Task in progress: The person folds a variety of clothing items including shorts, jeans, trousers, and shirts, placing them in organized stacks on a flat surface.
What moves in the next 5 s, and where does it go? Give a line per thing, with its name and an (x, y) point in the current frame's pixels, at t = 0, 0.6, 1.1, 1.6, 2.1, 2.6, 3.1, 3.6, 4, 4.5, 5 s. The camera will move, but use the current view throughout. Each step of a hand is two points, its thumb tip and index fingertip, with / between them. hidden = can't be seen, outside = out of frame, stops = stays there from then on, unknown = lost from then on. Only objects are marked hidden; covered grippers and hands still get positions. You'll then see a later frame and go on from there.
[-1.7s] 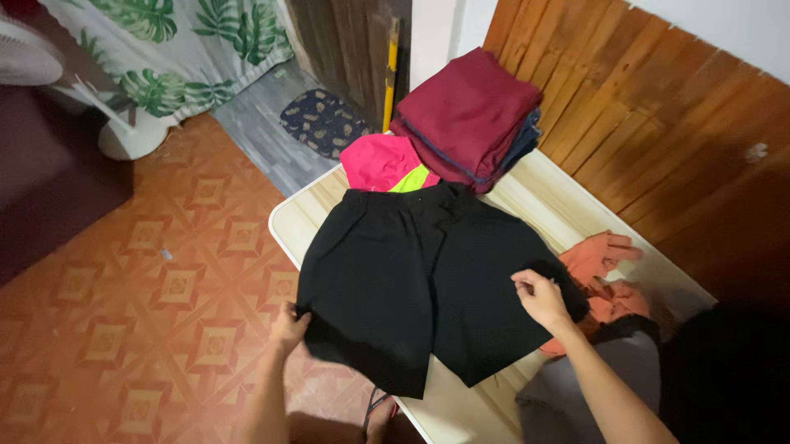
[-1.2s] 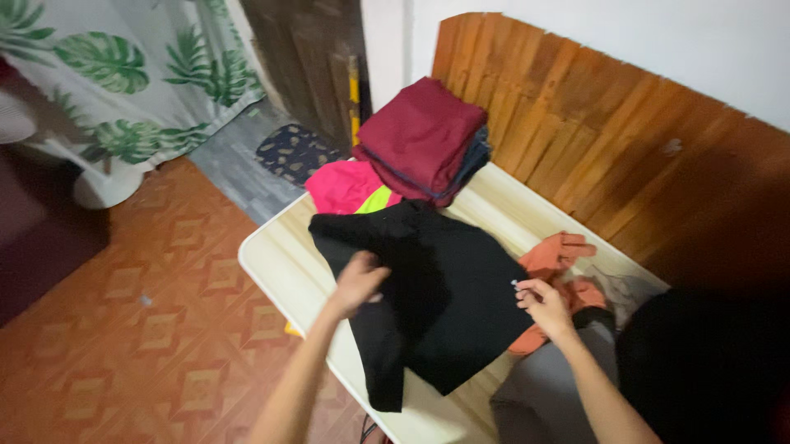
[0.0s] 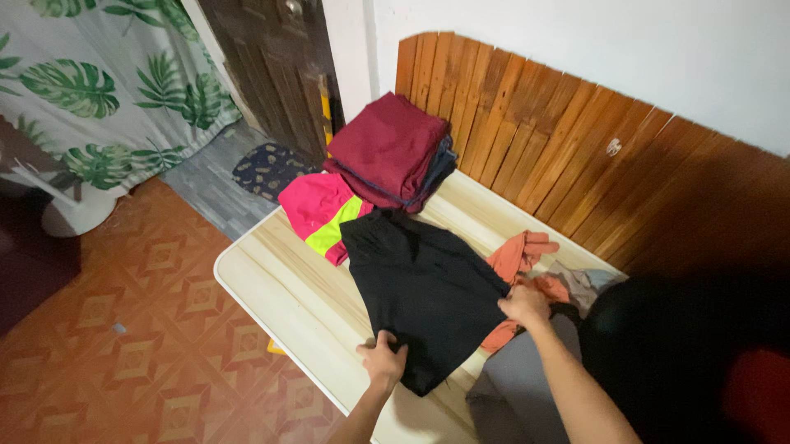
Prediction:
black shorts: (422, 294) (415, 275) (376, 259) (385, 301) (391, 323) (391, 321) (400, 324) (393, 311) (392, 309) (390, 318) (399, 310)
left hand: (405, 349)/(392, 340) (321, 291)/(323, 279) (268, 220)/(267, 200) (336, 351)/(328, 328) (353, 399)/(347, 401) (337, 384)/(323, 375) (339, 349)/(319, 340) (342, 356)/(327, 355) (346, 374)/(329, 377) (329, 381)/(323, 378) (423, 346)/(414, 329)
right hand: (502, 300)/(510, 299) (530, 214)/(526, 217) (491, 165)/(493, 165) (485, 303)/(486, 301) (485, 354)/(490, 344) (484, 331)/(491, 323) (413, 256)/(408, 247) (384, 231)/(379, 212) (381, 344)/(373, 312) (394, 438)/(382, 403) (457, 389)/(452, 366)

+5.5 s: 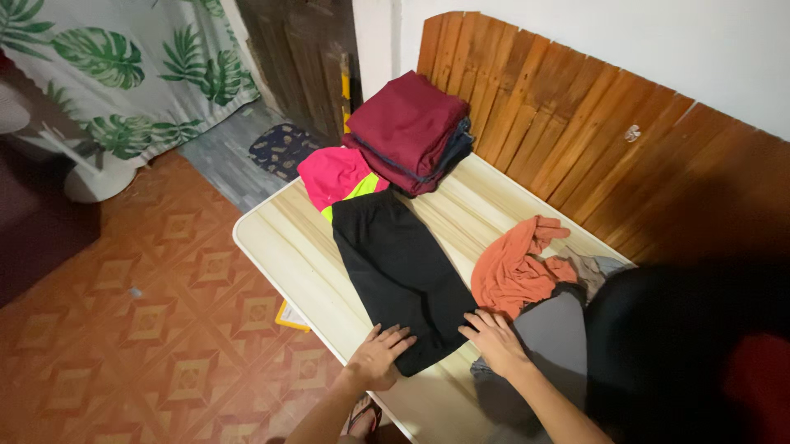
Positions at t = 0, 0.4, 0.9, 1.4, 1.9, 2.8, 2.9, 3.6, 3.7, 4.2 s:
black shorts: (401, 277) (401, 280) (419, 341) (409, 331) (402, 329) (357, 303) (339, 297) (318, 148) (327, 149) (344, 181)
left hand: (394, 371)/(413, 338) (401, 368)/(416, 345) (382, 347)/(388, 354) (381, 304)/(385, 300) (371, 295)/(357, 298) (380, 260)/(380, 281) (365, 248)/(366, 272) (286, 208)/(299, 216) (297, 204)/(314, 214) (333, 205)/(328, 204)
right hand: (483, 345)/(460, 325) (474, 335)/(466, 325) (463, 293)/(457, 295) (443, 311)/(449, 286) (421, 301)/(423, 281) (383, 288)/(384, 275) (371, 282)/(370, 269) (363, 151)/(349, 155) (377, 152)/(363, 157) (389, 181)/(400, 186)

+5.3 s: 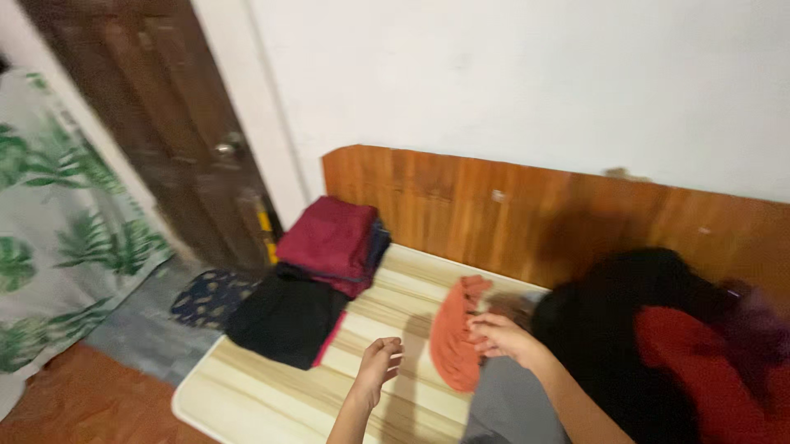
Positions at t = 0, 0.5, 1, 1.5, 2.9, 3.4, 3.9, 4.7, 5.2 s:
gray shorts: (512, 405) (525, 428) (537, 430) (508, 401) (411, 413) (407, 440) outside (435, 433) (463, 434)
left hand: (393, 344)/(397, 341) (474, 381)/(478, 381) (519, 429)/(505, 412) (487, 356)/(498, 355) (395, 368)/(388, 358) (351, 413)/(352, 400) (428, 371)/(424, 360) (448, 412)/(415, 354) (381, 363)/(374, 351)
right hand: (475, 326)/(471, 325) (587, 386)/(584, 377) (559, 421)/(556, 403) (496, 385)/(494, 372) (435, 369)/(418, 369) (464, 361)/(453, 351) (439, 363)/(424, 332) (459, 336)/(445, 331) (470, 380)/(449, 349)

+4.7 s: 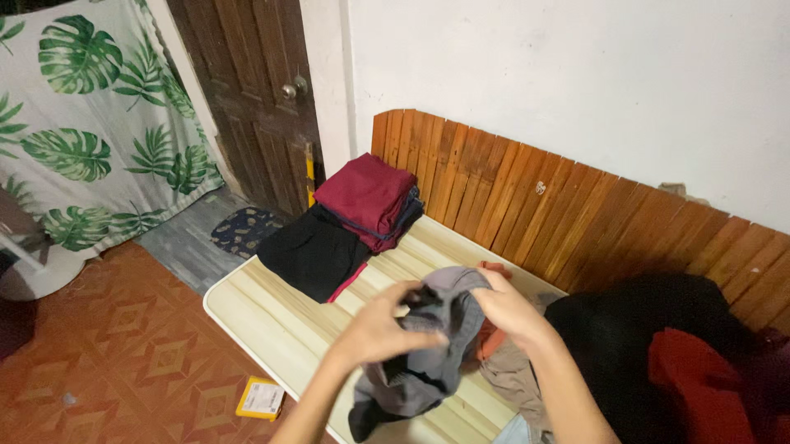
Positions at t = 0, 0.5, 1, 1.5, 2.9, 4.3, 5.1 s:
gray shorts: (422, 345) (444, 351) (410, 354) (409, 347) (400, 280) (419, 350) (460, 338)
left hand: (437, 339)/(419, 289) (386, 297)/(382, 285) (389, 317)/(408, 322) (367, 293)/(400, 297) (405, 330)/(392, 344) (410, 324)/(407, 309) (412, 343)/(410, 343)
right hand: (463, 287)/(451, 282) (464, 317)/(451, 289) (441, 314)/(431, 309) (453, 287)/(448, 281) (402, 221)/(395, 215) (461, 299)/(452, 291) (509, 288)/(504, 282)

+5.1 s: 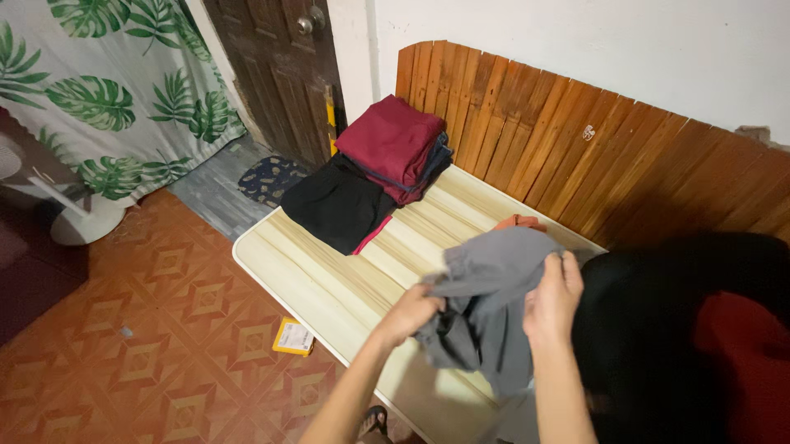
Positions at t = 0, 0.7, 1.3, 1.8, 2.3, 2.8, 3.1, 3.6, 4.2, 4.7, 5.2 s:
gray shorts: (490, 302) (440, 310) (394, 300) (406, 289) (406, 291) (432, 242) (407, 225) (398, 262) (405, 249) (409, 179) (419, 276)
left hand: (439, 304)/(436, 303) (399, 233)/(443, 240) (362, 221)/(418, 227) (284, 233)/(339, 232) (304, 220)/(327, 225) (415, 194)/(416, 159) (370, 132)/(329, 105) (254, 163)/(258, 158) (271, 192)/(275, 198) (279, 116)/(276, 89) (337, 366)/(345, 352)
right hand: (549, 253)/(543, 245) (456, 268)/(443, 267) (426, 273)/(401, 288) (545, 247)/(531, 230) (520, 246)/(521, 228) (380, 291)/(381, 260) (400, 310)/(400, 289) (543, 223)/(534, 216) (546, 197)/(546, 181) (562, 124)/(566, 110) (524, 337)/(523, 325)

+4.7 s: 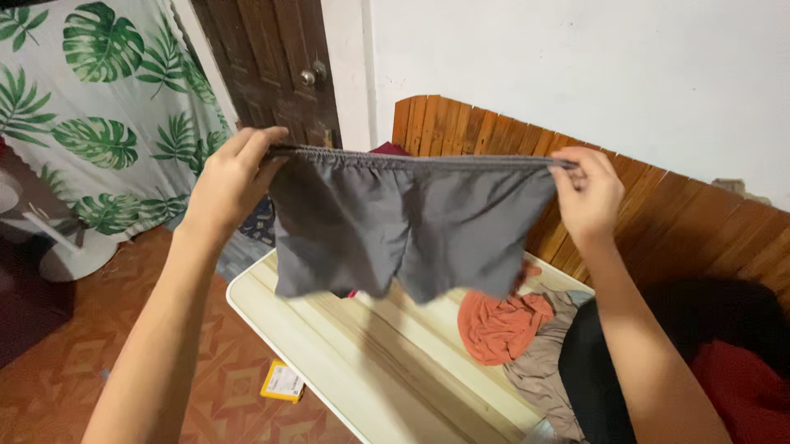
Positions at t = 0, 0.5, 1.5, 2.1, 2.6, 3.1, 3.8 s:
gray shorts: (407, 224) (418, 315) (412, 331) (426, 319) (456, 318) (463, 327) (454, 289)
left hand: (283, 166)/(282, 142) (333, 412)/(341, 397) (334, 400)/(331, 395) (331, 315)/(333, 315) (454, 261)/(448, 258) (448, 342)/(443, 335) (417, 285)/(399, 275)
right hand: (553, 172)/(556, 160) (526, 380)/(524, 367) (432, 402)/(431, 386) (395, 373)/(390, 355) (470, 377)/(474, 371) (500, 394)/(510, 394) (499, 271)/(508, 260)

